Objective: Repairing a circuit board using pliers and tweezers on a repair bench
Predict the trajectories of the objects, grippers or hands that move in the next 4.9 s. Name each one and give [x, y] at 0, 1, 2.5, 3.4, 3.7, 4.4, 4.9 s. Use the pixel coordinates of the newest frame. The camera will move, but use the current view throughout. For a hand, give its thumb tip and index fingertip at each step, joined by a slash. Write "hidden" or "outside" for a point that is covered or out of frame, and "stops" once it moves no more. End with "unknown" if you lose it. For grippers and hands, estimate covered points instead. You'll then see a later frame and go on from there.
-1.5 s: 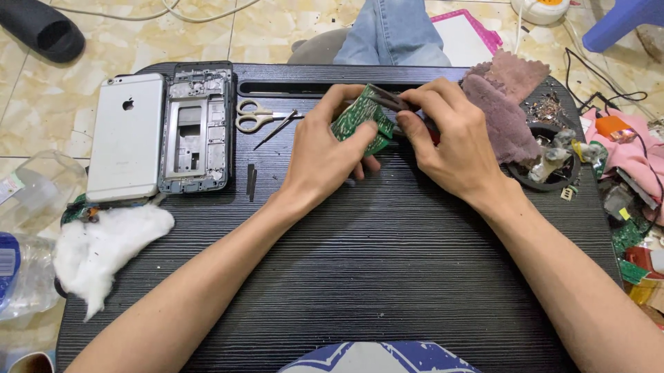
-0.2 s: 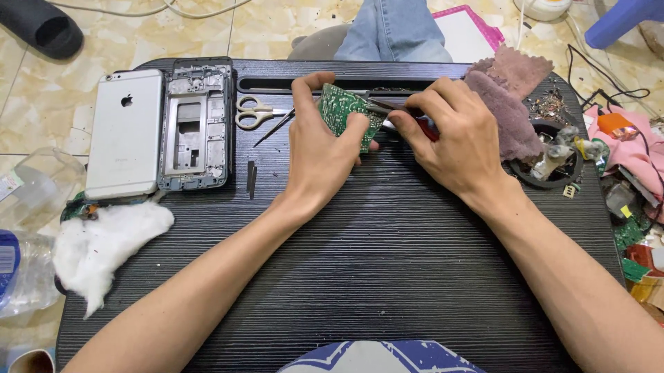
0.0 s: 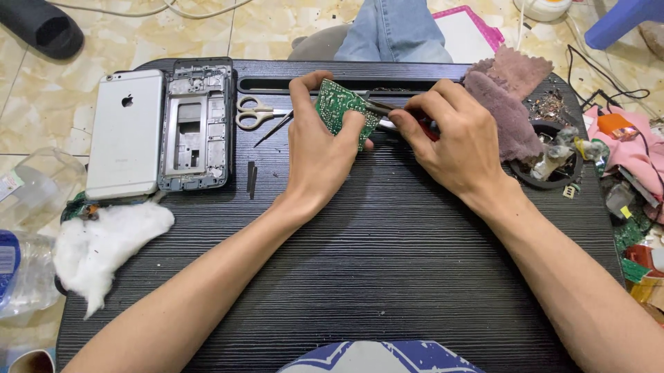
left hand: [349, 119]/[328, 80] [349, 117]/[330, 68] [371, 115]/[347, 82] [369, 123]/[346, 86] [365, 122]/[343, 82] [360, 113]/[334, 81] [353, 113]/[327, 80]

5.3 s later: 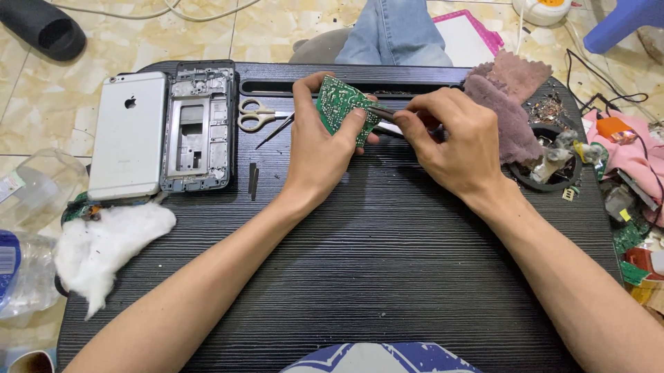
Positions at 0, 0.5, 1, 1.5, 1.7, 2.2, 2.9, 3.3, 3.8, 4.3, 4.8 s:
left hand: [358, 113]/[332, 80] [353, 116]/[330, 77] [355, 107]/[325, 77] [360, 110]/[330, 83] [377, 117]/[324, 74] [374, 112]/[326, 88] [371, 112]/[327, 89] [372, 113]/[328, 92] [375, 112]/[324, 81] [380, 117]/[331, 86] [381, 118]/[333, 73]
right hand: [397, 108]/[406, 109] [398, 110]/[416, 102] [392, 114]/[424, 119] [413, 126]/[413, 106] [409, 123]/[409, 103] [408, 123]/[409, 95] [396, 124]/[404, 107] [402, 123]/[407, 113] [407, 117]/[409, 101] [386, 124]/[406, 109] [386, 124]/[407, 108]

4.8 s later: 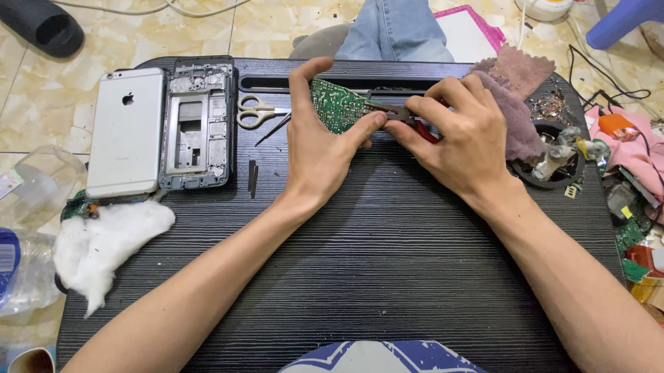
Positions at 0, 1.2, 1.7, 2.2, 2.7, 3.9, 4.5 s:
green circuit board: [339, 106] [344, 108] [344, 105] [343, 102] [340, 107] [330, 108] [325, 109]
red-handled pliers: [409, 116] [411, 126] [411, 110] [415, 114] [408, 120] [394, 130] [392, 128]
left hand: [382, 114]/[333, 68] [383, 117]/[341, 81] [385, 114]/[335, 84] [383, 106]/[364, 96] [343, 77]/[350, 99] [329, 75]/[327, 94] [314, 79]/[319, 101]
right hand: [387, 121]/[408, 104] [388, 129]/[412, 125] [397, 112]/[412, 107] [393, 117]/[416, 111] [388, 125]/[407, 113] [377, 136]/[400, 137] [373, 131]/[400, 138]

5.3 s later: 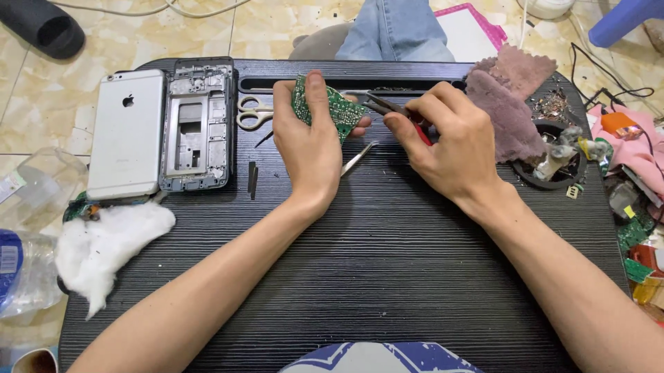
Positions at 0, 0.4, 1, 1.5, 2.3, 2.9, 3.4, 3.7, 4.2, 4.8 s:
green circuit board: [328, 107] [332, 107] [333, 107] [332, 104] [310, 98] [330, 116] [302, 106] [272, 90] [214, 53] [303, 102]
red-handled pliers: [409, 116] [410, 116] [407, 121] [403, 121] [417, 118] [383, 126] [331, 143] [303, 125] [263, 101] [331, 150]
silver tweezers: [353, 162] [353, 162] [353, 162] [353, 162] [364, 129] [330, 98] [316, 97] [286, 84] [235, 44] [321, 96]
mauve and pink cleaning cloths: [508, 98] [508, 98] [508, 98] [508, 98] [508, 98] [508, 98] [508, 98] [504, 84] [328, 179] [443, 97]
left hand: [313, 74]/[317, 94] [331, 72]/[329, 86] [330, 74]/[328, 99] [327, 71]/[323, 87] [297, 63]/[300, 79] [366, 85]/[318, 89] [305, 87]/[290, 86] [272, 74]/[248, 70] [211, 29]/[192, 32] [310, 83]/[292, 82]
right hand: [390, 114]/[406, 112] [407, 121]/[407, 102] [395, 119]/[402, 113] [394, 115]/[399, 118] [412, 121]/[412, 117] [374, 129]/[365, 107] [389, 121]/[410, 86] [478, 94]/[487, 81] [317, 240]/[303, 199] [427, 110]/[432, 97]

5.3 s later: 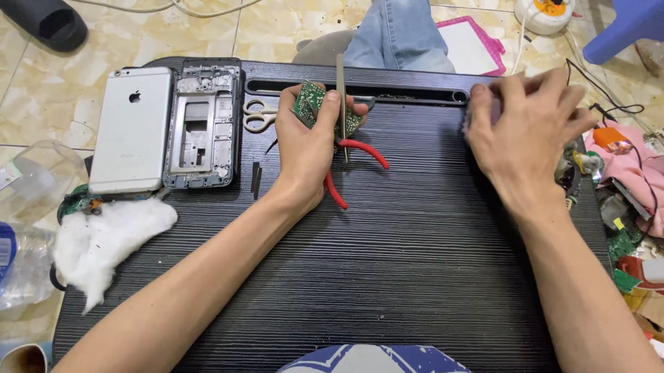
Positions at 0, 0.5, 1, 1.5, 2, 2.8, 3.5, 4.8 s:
green circuit board: [324, 110] [334, 108] [318, 100] [337, 112] [346, 117] [348, 123] [354, 124] [358, 120]
red-handled pliers: [341, 155] [357, 158] [384, 166] [441, 127] [458, 127] [493, 129] stops
silver tweezers: [341, 106] [356, 105] [335, 96] [359, 110] [366, 120] [429, 110] [445, 117] [435, 117]
mauve and pink cleaning cloths: [492, 109] [524, 93] stops
left hand: [334, 92]/[317, 91] [348, 94]/[333, 93] [325, 80]/[298, 77] [352, 98]/[340, 99] [363, 105]/[347, 105] [354, 113]/[338, 97] [355, 115]/[337, 82] [375, 130]/[346, 79]
right hand: [482, 90]/[500, 93] [355, 158]/[367, 137] [360, 170]/[409, 174] [424, 136]/[469, 134] [406, 123]/[412, 121] [435, 92]/[419, 99] [476, 75]/[406, 107] [398, 116]/[403, 104]

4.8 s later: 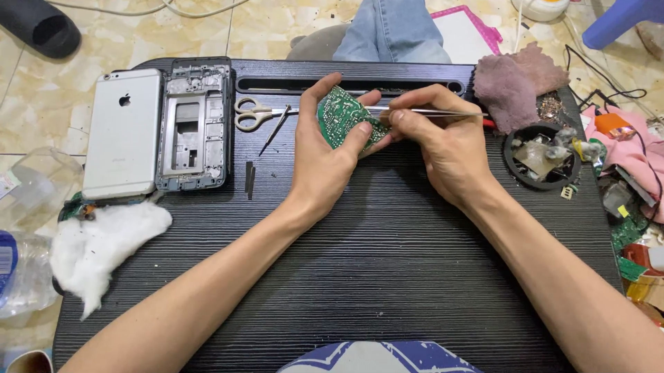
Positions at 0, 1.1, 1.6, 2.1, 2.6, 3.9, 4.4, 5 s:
right hand: [391, 114]/[395, 102] [390, 113]/[395, 100] [393, 108]/[401, 94] [384, 116]/[394, 105] [387, 112]/[395, 102] [379, 117]/[387, 107] stops

